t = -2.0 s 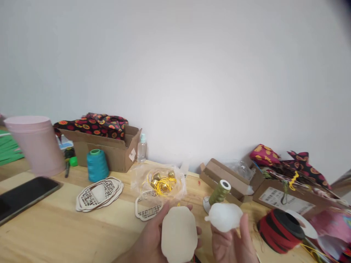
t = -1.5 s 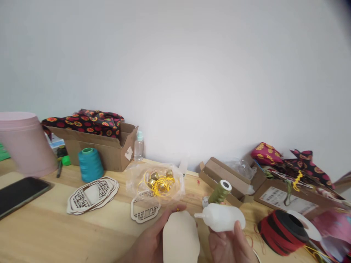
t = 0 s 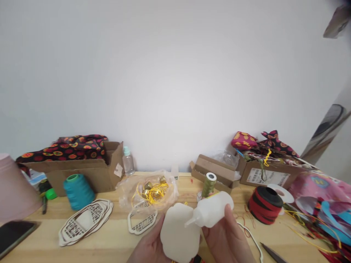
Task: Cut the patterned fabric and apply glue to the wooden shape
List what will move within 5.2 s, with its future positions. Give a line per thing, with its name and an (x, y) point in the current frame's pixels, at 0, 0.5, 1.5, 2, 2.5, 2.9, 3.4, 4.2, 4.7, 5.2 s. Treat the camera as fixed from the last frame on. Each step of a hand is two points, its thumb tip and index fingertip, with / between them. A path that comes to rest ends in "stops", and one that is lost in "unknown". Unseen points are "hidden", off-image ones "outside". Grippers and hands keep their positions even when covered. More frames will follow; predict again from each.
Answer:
plain wooden plaque with yellow cord: (180, 232) (182, 237) (186, 249) (177, 229) (172, 226) (171, 229) (172, 232) (177, 236) stops
white glue bottle with yellow label: (212, 210) (222, 200) (223, 209) (222, 185) (196, 175) (198, 174) (199, 175) (195, 179) stops
right hand: (226, 203)/(214, 196) (235, 198)/(222, 190) (237, 205)/(221, 191) (210, 193)/(211, 181) (187, 177)/(192, 170) (190, 176)/(197, 171) (189, 180)/(197, 174) (184, 184)/(194, 182) (183, 185)/(192, 182) (181, 186)/(190, 176)

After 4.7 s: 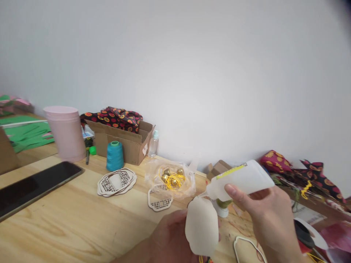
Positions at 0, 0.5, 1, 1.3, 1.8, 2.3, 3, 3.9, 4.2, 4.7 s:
plain wooden plaque with yellow cord: (202, 226) (202, 226) (202, 225) (202, 225) (201, 225) (201, 223) (201, 223) (200, 222) (195, 218) (196, 218)
white glue bottle with yellow label: (239, 182) (239, 182) (238, 182) (238, 183) (238, 183) (240, 183) (239, 184) (240, 185) (260, 179) (241, 184)
left hand: (190, 210)/(213, 212) (190, 209)/(214, 212) (189, 208)/(212, 212) (190, 209)/(214, 213) (189, 208)/(212, 213) (188, 206)/(211, 210) (188, 207)/(212, 212) (188, 205)/(211, 209) (183, 201)/(205, 203) (183, 202)/(208, 207)
right hand: (227, 182)/(232, 183) (225, 182)/(231, 177) (223, 183)/(232, 182) (223, 184)/(233, 183) (221, 185)/(232, 184) (222, 186)/(233, 186) (221, 186)/(233, 188) (223, 186)/(234, 186) (245, 177)/(248, 169) (223, 185)/(235, 185)

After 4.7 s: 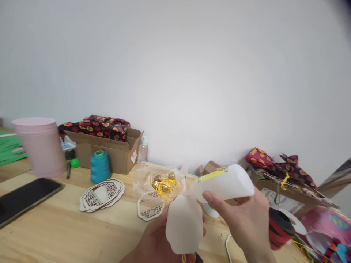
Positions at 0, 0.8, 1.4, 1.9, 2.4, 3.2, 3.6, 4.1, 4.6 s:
white glue bottle with yellow label: (222, 184) (217, 188) (215, 189) (227, 180) (224, 181) (222, 181) (222, 181) (221, 180) (225, 178)
left hand: (172, 208)/(196, 211) (174, 210)/(195, 213) (175, 210)/(192, 215) (169, 208)/(192, 208) (169, 206)/(190, 208) (170, 210)/(185, 210) (169, 208)/(185, 208) (169, 207)/(185, 207) (166, 206)/(186, 201)
right hand: (206, 187)/(217, 186) (201, 191)/(212, 185) (199, 192)/(212, 195) (215, 180)/(220, 173) (210, 186)/(220, 181) (206, 187)/(218, 182) (207, 186)/(218, 183) (207, 187)/(217, 182) (211, 181)/(219, 174)

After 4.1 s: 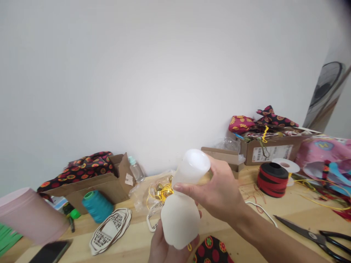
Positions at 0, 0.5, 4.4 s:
plain wooden plaque with yellow cord: (180, 220) (179, 219) (167, 227)
white glue bottle with yellow label: (190, 170) (194, 165) (219, 205)
left hand: (161, 215)/(175, 208) (159, 215)/(176, 201) (154, 223)/(164, 205)
right hand: (177, 183)/(188, 173) (181, 176)/(189, 165) (224, 199)/(224, 183)

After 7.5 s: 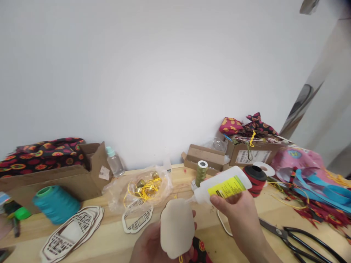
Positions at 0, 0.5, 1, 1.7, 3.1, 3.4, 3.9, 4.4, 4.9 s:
plain wooden plaque with yellow cord: (177, 228) (184, 234) (184, 234) (185, 234) (186, 235) (187, 236) (186, 235) stops
white glue bottle with yellow label: (222, 187) (224, 188) (222, 187) (224, 187) (224, 193) (222, 197) (223, 197) stops
left hand: (167, 220)/(186, 216) (173, 224)/(189, 219) (173, 226)/(191, 219) (171, 226)/(188, 218) (172, 228)/(183, 211) (176, 230)/(185, 213) (175, 230)/(187, 208) (171, 228)/(181, 213) (169, 225)/(179, 216)
right hand: (209, 194)/(212, 183) (210, 196)/(219, 184) (209, 193)/(217, 183) (210, 194)/(217, 185) (205, 203)/(214, 192) (204, 209)/(213, 197) (204, 210)/(213, 197) (206, 209)/(214, 198) (204, 207)/(216, 197)

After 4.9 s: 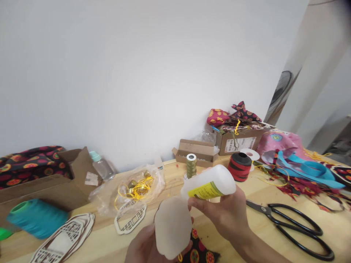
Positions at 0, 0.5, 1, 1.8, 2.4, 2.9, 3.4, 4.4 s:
plain wooden plaque with yellow cord: (173, 228) (172, 227) (172, 227) (173, 228) (155, 219) (148, 217) (153, 223) (145, 227)
white glue bottle with yellow label: (208, 185) (209, 184) (210, 185) (209, 188) (215, 171) (201, 175) (256, 162) (162, 167)
left hand: (157, 221)/(167, 211) (155, 221)/(165, 212) (156, 221)/(166, 212) (158, 221)/(168, 210) (140, 216)/(155, 201) (132, 209)/(154, 199) (140, 221)/(155, 203) (128, 230)/(152, 204)
right hand: (189, 199)/(200, 187) (189, 198)/(201, 185) (191, 197)/(200, 186) (190, 203)/(199, 191) (208, 172)/(210, 166) (203, 176)/(204, 169) (216, 178)/(231, 149) (148, 180)/(163, 169)

